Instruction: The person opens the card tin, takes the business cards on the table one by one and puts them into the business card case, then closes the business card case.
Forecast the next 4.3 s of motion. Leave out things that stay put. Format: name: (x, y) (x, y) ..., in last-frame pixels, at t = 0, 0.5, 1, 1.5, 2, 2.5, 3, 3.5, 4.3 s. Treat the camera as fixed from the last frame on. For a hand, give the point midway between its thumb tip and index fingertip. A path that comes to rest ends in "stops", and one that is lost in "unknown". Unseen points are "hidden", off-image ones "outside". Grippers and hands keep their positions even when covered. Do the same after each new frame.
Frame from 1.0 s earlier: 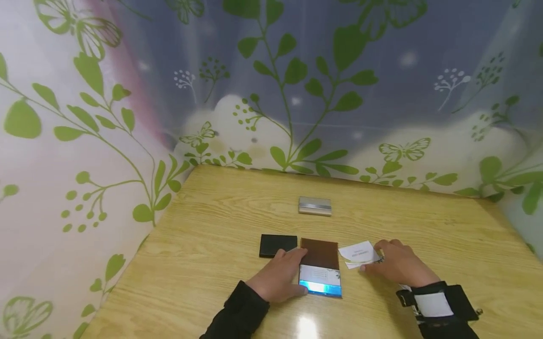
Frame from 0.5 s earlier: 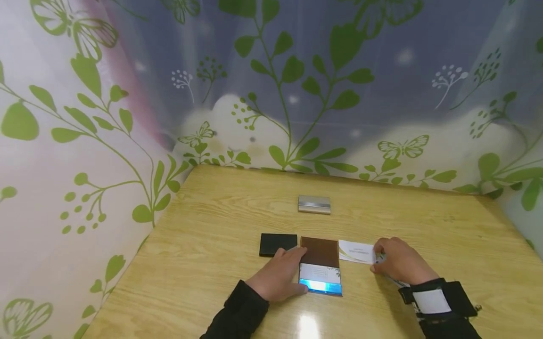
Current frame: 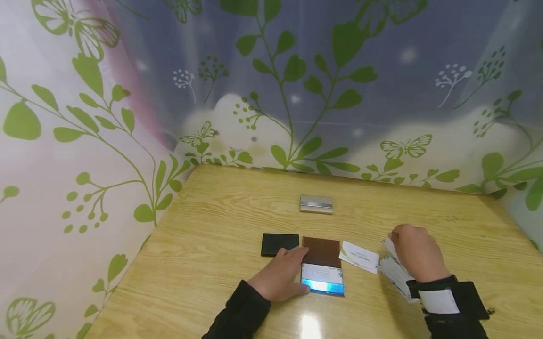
orange-brown leather card case: (322, 267) (322, 267) (322, 267) (321, 272) (322, 278) (322, 281) (319, 268) stops
leaf-bordered business card: (390, 248) (376, 262) (388, 237) (329, 257) (322, 256) (321, 263) (319, 272) (323, 275) (323, 275)
right hand: (385, 235) (363, 236) (380, 220) (319, 239) (310, 240) (308, 244) (310, 262) (328, 245) (358, 240)

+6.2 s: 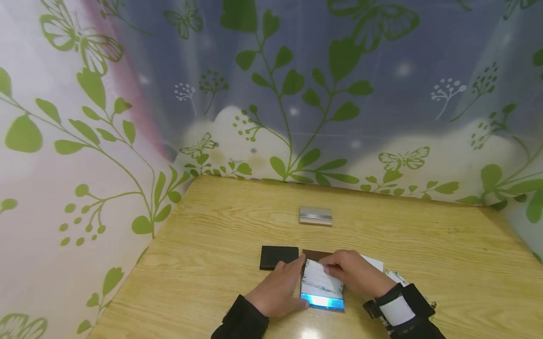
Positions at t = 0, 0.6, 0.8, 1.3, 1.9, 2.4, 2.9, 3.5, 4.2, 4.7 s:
orange-brown leather card case: (322, 298) (321, 279) (321, 279) (322, 279) (322, 279) (321, 279) (322, 279) (322, 279) (328, 278) (328, 275)
leaf-bordered business card: (322, 278) (321, 284) (321, 284) (322, 287) (322, 287) (321, 287) (322, 287) (322, 287) (331, 251) (336, 241)
left hand: (306, 273) (305, 272) (305, 272) (305, 273) (305, 273) (306, 273) (305, 273) (306, 274) (313, 284) (312, 278)
right hand: (319, 264) (321, 273) (321, 274) (320, 277) (320, 276) (320, 278) (320, 276) (321, 276) (334, 241) (340, 234)

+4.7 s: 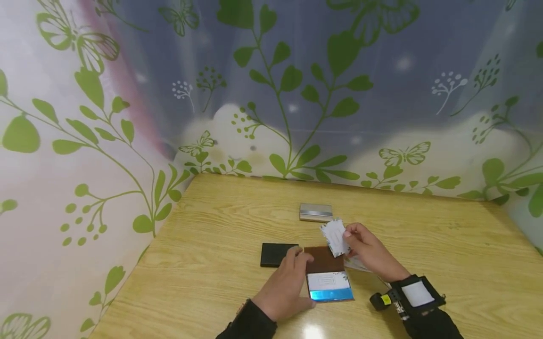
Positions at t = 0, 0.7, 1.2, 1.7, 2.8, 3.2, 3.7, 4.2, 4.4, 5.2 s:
orange-brown leather card case: (327, 273) (328, 290) (333, 284) stops
silver metal card case: (316, 213) (316, 213) (316, 213) (318, 213) (347, 295) (345, 319) (336, 324) (332, 326) (331, 325) (325, 327)
leaf-bordered business card: (336, 238) (343, 276) (354, 284) (356, 287) (380, 289) stops
left hand: (313, 275) (316, 285) (312, 225) (311, 209) (332, 283) (333, 309) (328, 317) (325, 320) stops
right hand: (340, 231) (345, 262) (355, 269) (355, 271) (373, 273) (349, 295) (333, 319) (334, 320) (332, 320) (326, 328)

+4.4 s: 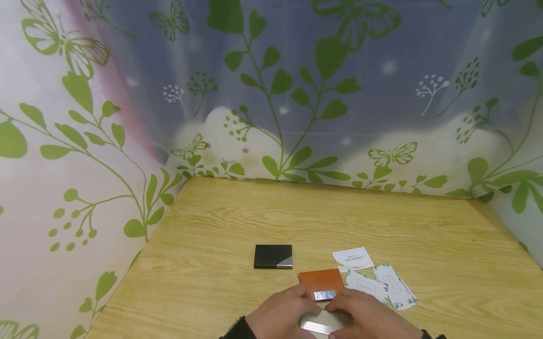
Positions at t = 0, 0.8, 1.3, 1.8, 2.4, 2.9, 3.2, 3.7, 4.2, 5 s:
leaf-bordered business card: (367, 287) (367, 287) (367, 287) (367, 287) (365, 282) (364, 279) (369, 285) (366, 263) (324, 301) (325, 316)
left hand: (316, 319) (317, 320) (315, 319) (318, 319) (319, 308) (319, 309) (320, 304) (318, 297) stops
right hand: (325, 319) (318, 327) (315, 329) (320, 329) (331, 283) (356, 274) (361, 274) (361, 253) (324, 290) (325, 304)

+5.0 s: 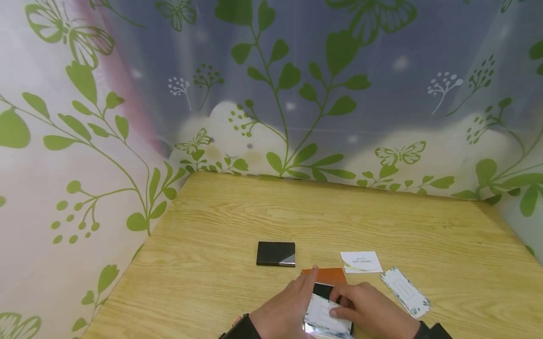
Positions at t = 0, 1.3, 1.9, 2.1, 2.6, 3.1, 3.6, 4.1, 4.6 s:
silver metal card case: (327, 324) (324, 301) (323, 295) (326, 327) (322, 310) (329, 310) stops
leaf-bordered business card: (406, 292) (406, 292) (406, 292) (406, 292) (406, 292) (406, 292) (401, 290) (401, 292) (362, 286)
right hand: (328, 303) (325, 303) (324, 306) (326, 307) (325, 317) (341, 291) (391, 286) (404, 284) (363, 266)

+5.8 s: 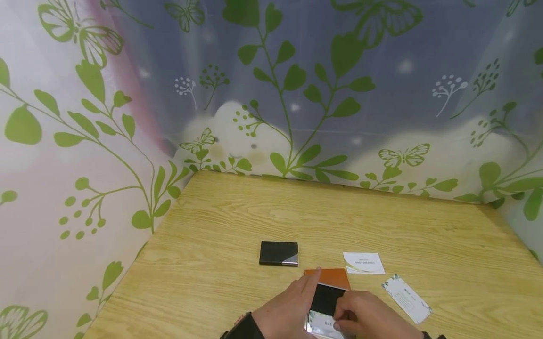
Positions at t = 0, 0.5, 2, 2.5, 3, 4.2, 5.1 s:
leaf-bordered business card: (407, 299) (403, 295) (340, 308) (332, 316) (327, 322) (331, 325) (331, 325)
white business card with green swoosh: (364, 264) (364, 264) (364, 264) (364, 264) (364, 264) (362, 263) (365, 279)
right hand: (333, 319) (389, 285) (338, 293) (331, 302) (330, 312) (357, 268) (363, 276)

